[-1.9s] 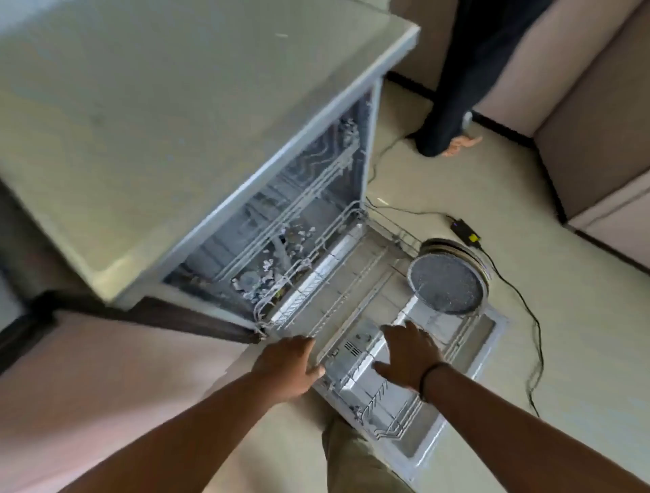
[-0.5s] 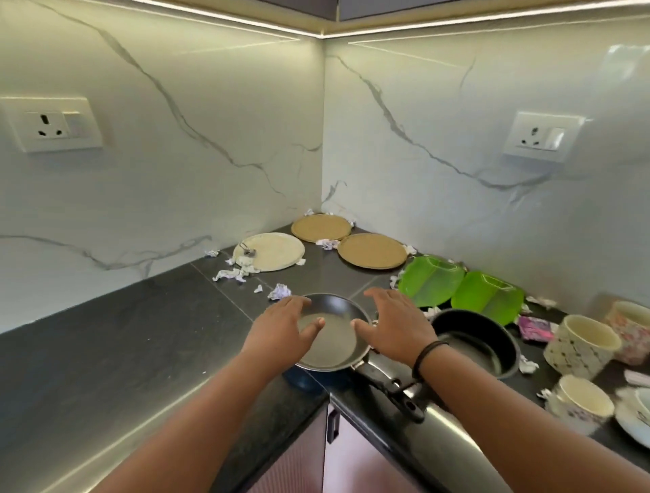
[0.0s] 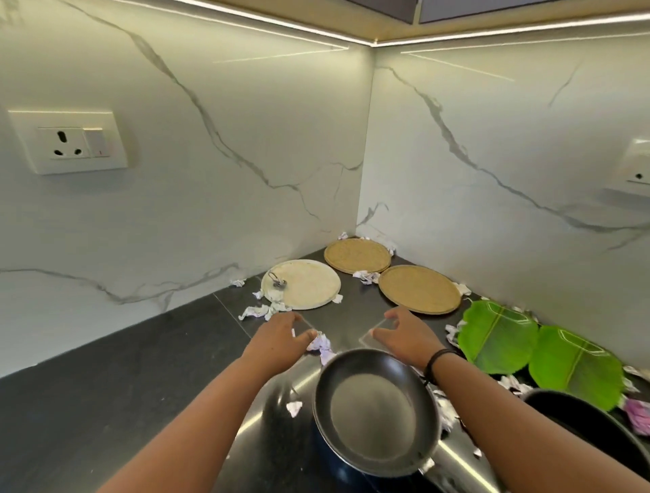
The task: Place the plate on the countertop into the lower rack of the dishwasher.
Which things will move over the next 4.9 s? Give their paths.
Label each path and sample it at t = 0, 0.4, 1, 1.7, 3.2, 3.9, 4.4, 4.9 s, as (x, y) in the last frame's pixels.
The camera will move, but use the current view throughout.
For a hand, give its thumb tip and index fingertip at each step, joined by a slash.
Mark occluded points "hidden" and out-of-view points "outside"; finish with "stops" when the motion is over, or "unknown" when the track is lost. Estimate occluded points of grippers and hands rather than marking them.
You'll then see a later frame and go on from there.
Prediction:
white plate: (301, 284) (301, 284) (303, 285) (358, 228) hidden hidden hidden hidden
left hand: (315, 330)/(304, 323) (277, 289)/(267, 286) (266, 275)/(268, 275) (314, 206)/(319, 217) unknown
right hand: (369, 333)/(382, 318) (340, 298)/(347, 299) (335, 285)/(339, 287) (400, 242)/(402, 230) unknown

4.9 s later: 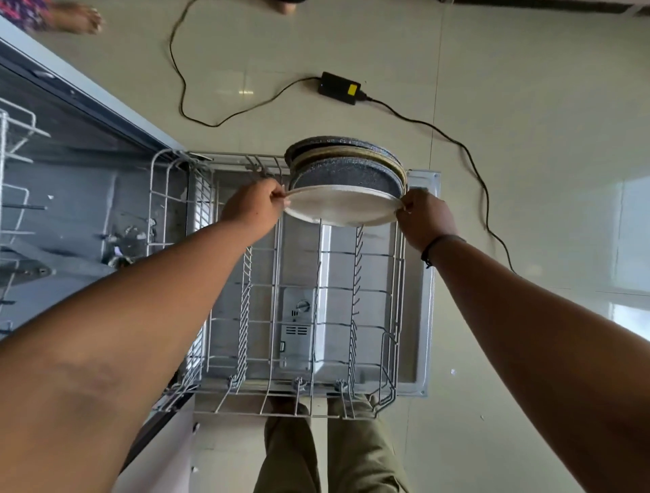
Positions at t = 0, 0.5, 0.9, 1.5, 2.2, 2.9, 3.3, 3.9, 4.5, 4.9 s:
left hand: (287, 200)/(285, 199) (301, 278)/(287, 259) (305, 379)/(295, 352) outside unknown
right hand: (402, 211)/(399, 207) (383, 272)/(397, 230) (367, 324)/(375, 269) outside/(232, 481) unknown

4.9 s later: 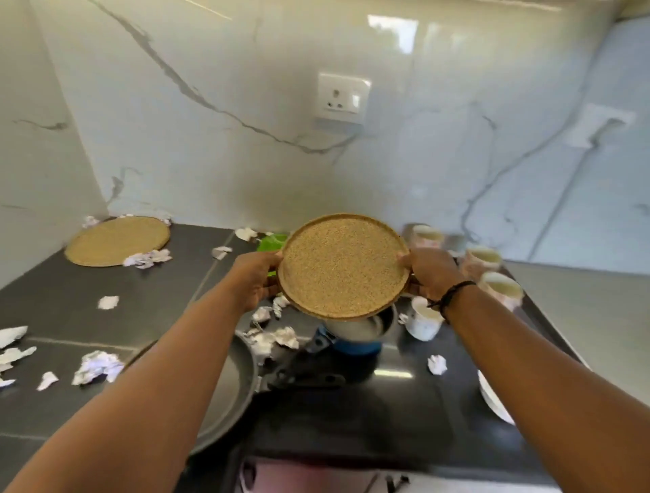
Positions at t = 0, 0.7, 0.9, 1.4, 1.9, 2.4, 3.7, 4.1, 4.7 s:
tan speckled plate: (344, 266) outside outside outside outside outside outside outside outside
left hand: (283, 260)/(289, 259) outside outside outside outside outside outside outside outside
right hand: (395, 260)/(397, 262) outside outside outside outside outside outside outside outside

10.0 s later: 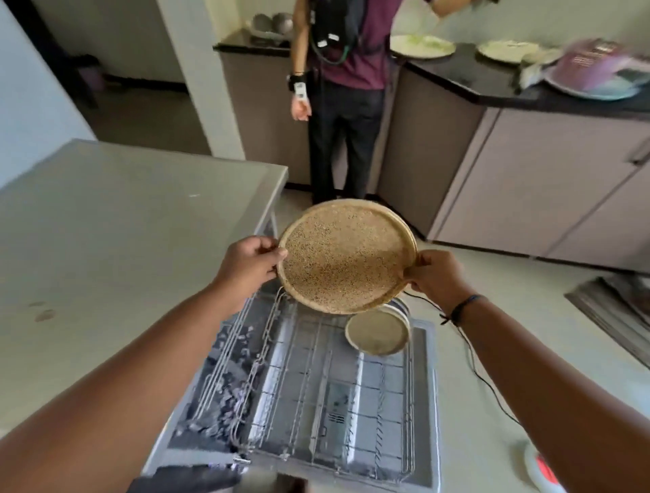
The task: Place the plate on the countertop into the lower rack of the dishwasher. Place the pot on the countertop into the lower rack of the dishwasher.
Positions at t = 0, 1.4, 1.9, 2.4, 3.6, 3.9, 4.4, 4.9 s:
tan speckled plate: (346, 256) (378, 331) (376, 337) (372, 341) stops
left hand: (285, 252)/(282, 249) (350, 325)/(346, 323) (356, 335)/(342, 322) (354, 386)/(336, 354) unknown
right hand: (400, 280)/(410, 277) (411, 336)/(411, 344) (408, 355)/(404, 331) (378, 394)/(375, 362) unknown

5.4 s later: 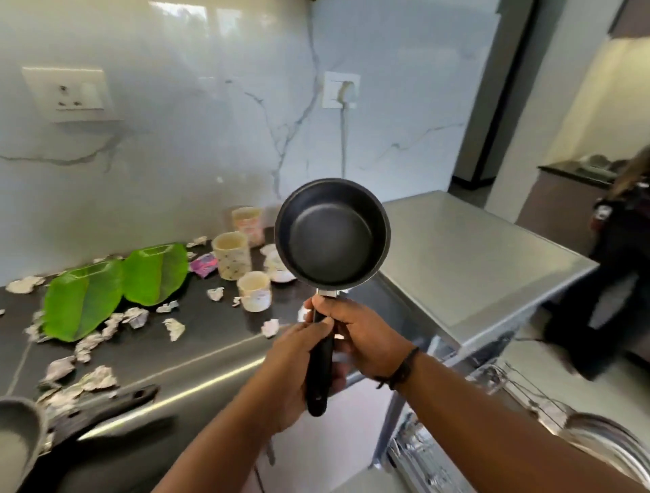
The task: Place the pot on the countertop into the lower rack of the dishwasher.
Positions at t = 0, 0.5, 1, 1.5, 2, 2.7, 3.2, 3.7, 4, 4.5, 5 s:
blue saucepan with black handle: (332, 234) outside outside outside outside outside outside outside stops
left hand: (331, 323)/(339, 330) outside/(647, 444) outside outside/(540, 486) outside outside outside outside outside outside (475, 459)/(445, 418)
right hand: (314, 298)/(304, 308) outside outside outside outside outside outside outside outside outside (524, 468)/(498, 414)

